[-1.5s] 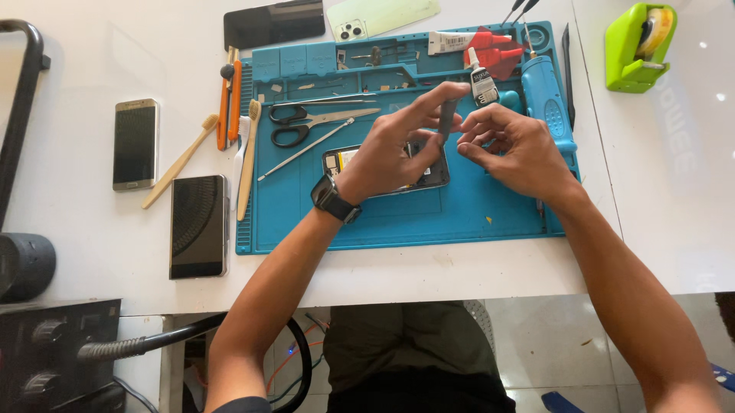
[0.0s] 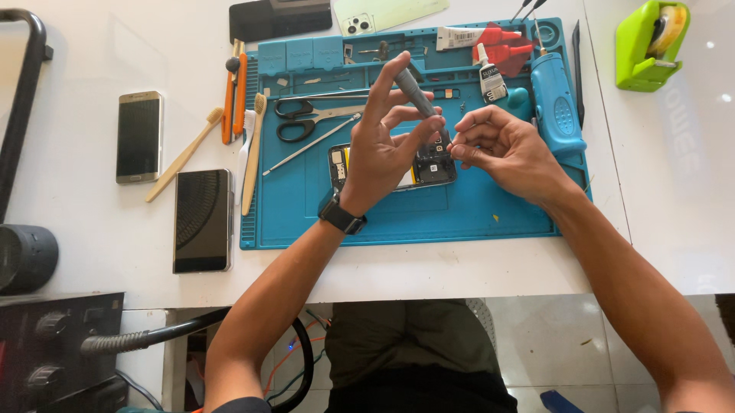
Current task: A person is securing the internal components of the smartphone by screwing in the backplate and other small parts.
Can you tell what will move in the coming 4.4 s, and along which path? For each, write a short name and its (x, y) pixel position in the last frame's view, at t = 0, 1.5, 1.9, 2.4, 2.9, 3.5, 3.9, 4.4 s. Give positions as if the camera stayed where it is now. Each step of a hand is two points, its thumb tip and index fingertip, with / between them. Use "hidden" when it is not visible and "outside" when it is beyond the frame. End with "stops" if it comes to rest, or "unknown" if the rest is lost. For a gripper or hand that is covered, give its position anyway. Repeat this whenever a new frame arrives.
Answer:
grey precision screwdriver: (421, 101) (450, 136) (456, 142) (456, 140) (454, 135) (459, 132) stops
left hand: (440, 127)/(401, 62) (456, 160)/(458, 105) (456, 163)/(468, 109) (468, 176)/(466, 114) (460, 158)/(466, 107) (466, 158)/(470, 108) (475, 173)/(480, 110) (466, 157)/(476, 93)
right hand: (455, 153)/(457, 132) (462, 170)/(449, 142) (481, 116)/(482, 106) (465, 105)/(470, 86) (478, 105)/(477, 88) (469, 109)/(473, 94) (491, 112)/(494, 104) (481, 138)/(477, 120)

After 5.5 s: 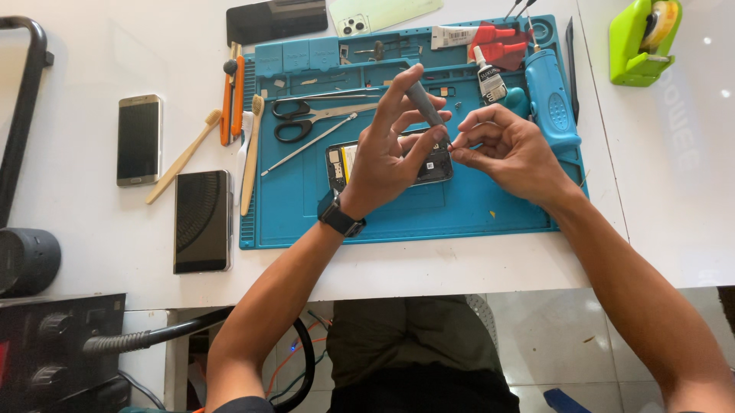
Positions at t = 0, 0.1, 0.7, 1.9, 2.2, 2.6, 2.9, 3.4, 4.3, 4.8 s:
grey precision screwdriver: (428, 109) (427, 109) (408, 135) (421, 148) (422, 151) (424, 154) (420, 146) (419, 147) (404, 136) (412, 96)
left hand: (444, 136)/(415, 74) (442, 138)/(415, 75) (421, 157)/(406, 94) (427, 166)/(433, 125) (437, 176)/(435, 125) (435, 177)/(438, 128) (424, 168)/(427, 115) (422, 168)/(428, 114) (410, 158)/(397, 95) (429, 121)/(388, 53)
right hand: (456, 158)/(461, 131) (453, 160)/(459, 133) (441, 180)/(425, 162) (467, 108)/(469, 89) (464, 102)/(465, 92) (472, 110)/(474, 96) (478, 131)/(474, 128) (469, 149)/(467, 123) (462, 154)/(464, 131) (448, 155)/(455, 137)

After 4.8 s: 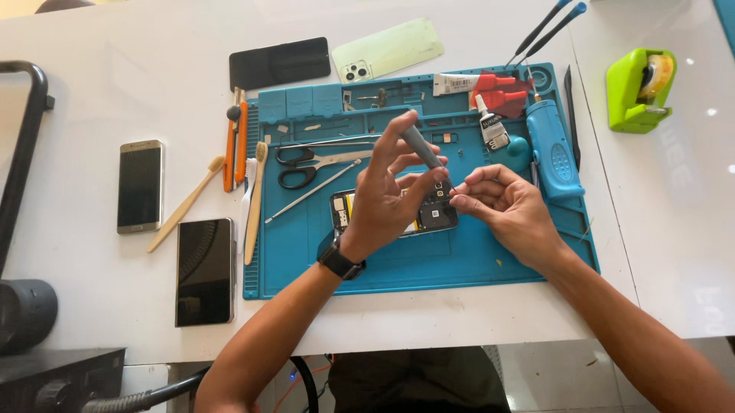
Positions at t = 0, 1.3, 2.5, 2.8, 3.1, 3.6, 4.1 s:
grey precision screwdriver: (426, 153) (430, 160) (451, 189) (451, 189) (453, 195) (465, 209) (477, 213)
left hand: (442, 176)/(404, 112) (446, 187)/(414, 122) (458, 211)/(452, 158) (459, 212)/(454, 159) (460, 217)/(460, 166) (472, 229)/(482, 185) (480, 228)/(496, 191)
right hand: (458, 202)/(465, 183) (460, 202)/(468, 181) (473, 227)/(466, 196) stops

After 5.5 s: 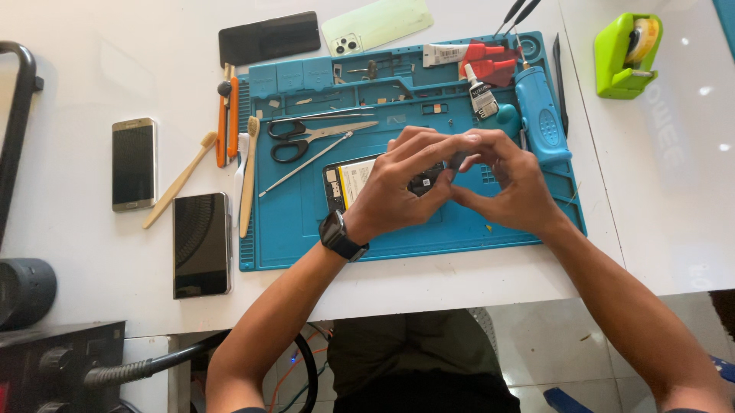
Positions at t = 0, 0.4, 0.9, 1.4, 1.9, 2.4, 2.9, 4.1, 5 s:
grey precision screwdriver: (455, 164) (457, 167) (454, 161) (435, 143) (355, 161) (359, 163) (349, 165) (298, 102) (334, 103)
left hand: (456, 173)/(472, 136) (466, 184)/(470, 146) (460, 176)/(468, 139) (445, 162)/(445, 109) (374, 174)/(374, 158) (392, 197)/(371, 166) (378, 187)/(376, 187) (297, 102)/(301, 72) (333, 106)/(283, 65)
right hand: (447, 191)/(457, 146) (457, 182)/(468, 131) (452, 185)/(464, 124) (449, 202)/(449, 137) (448, 190)/(440, 148) (443, 183)/(451, 144) (446, 168)/(453, 142) (417, 168)/(399, 156) (452, 125)/(453, 111)

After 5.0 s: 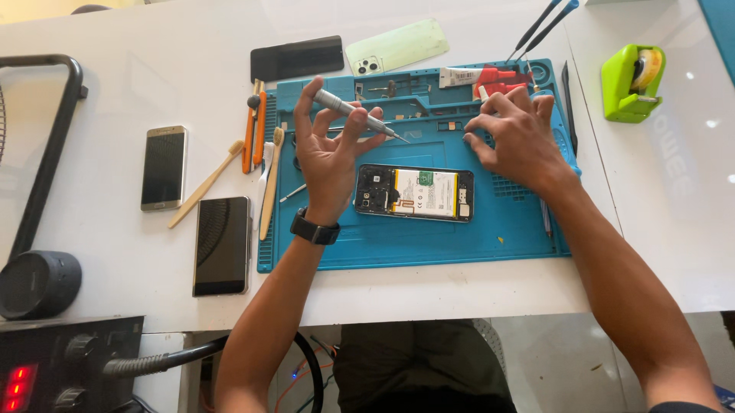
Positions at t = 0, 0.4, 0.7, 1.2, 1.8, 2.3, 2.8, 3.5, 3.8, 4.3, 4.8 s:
grey precision screwdriver: (361, 116) (373, 121) (391, 128) (435, 117) (429, 125) (431, 127) (439, 129) (460, 142) (463, 145) (466, 150) (471, 154)
left hand: (360, 118)/(317, 80) (379, 124)/(332, 83) (397, 132)/(354, 86) (446, 123)/(414, 77) (434, 133)/(401, 88) (438, 137)/(405, 90) (453, 148)/(425, 96) (468, 161)/(461, 110) (471, 164)/(466, 116) (471, 172)/(473, 126) (484, 176)/(484, 121)
right hand: (466, 142)/(468, 130) (476, 129)/(478, 126) (481, 133)/(479, 132) (468, 155)/(471, 137) (469, 159)/(470, 135) (469, 158)/(469, 138) (466, 167)/(471, 143) (481, 190)/(471, 166) (483, 192)/(472, 169) (481, 188)/(469, 176) (494, 166)/(490, 152)

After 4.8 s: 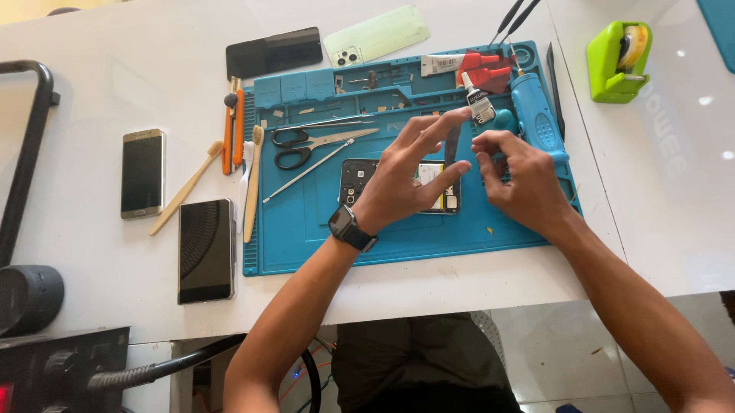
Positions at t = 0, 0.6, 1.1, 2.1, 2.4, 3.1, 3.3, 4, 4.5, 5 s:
grey precision screwdriver: (451, 145) (453, 143) (454, 140) (458, 137) (452, 136) (447, 130) (447, 129) (455, 132) (457, 132) (465, 134)
left hand: (466, 167)/(462, 109) (452, 160)/(465, 105) (468, 160)/(467, 104) (461, 158)/(465, 104) (456, 159)/(457, 102) (459, 153)/(430, 92) (458, 153)/(431, 92) (463, 151)/(458, 98) (458, 153)/(463, 98) (466, 155)/(479, 99)
right hand: (478, 155)/(473, 141) (457, 138)/(463, 153) (484, 153)/(485, 139) (474, 171)/(473, 143) (473, 169)/(472, 146) (474, 170)/(473, 148) (473, 170)/(472, 149) (472, 168)/(463, 153) (472, 170)/(467, 151) (480, 138)/(479, 129)

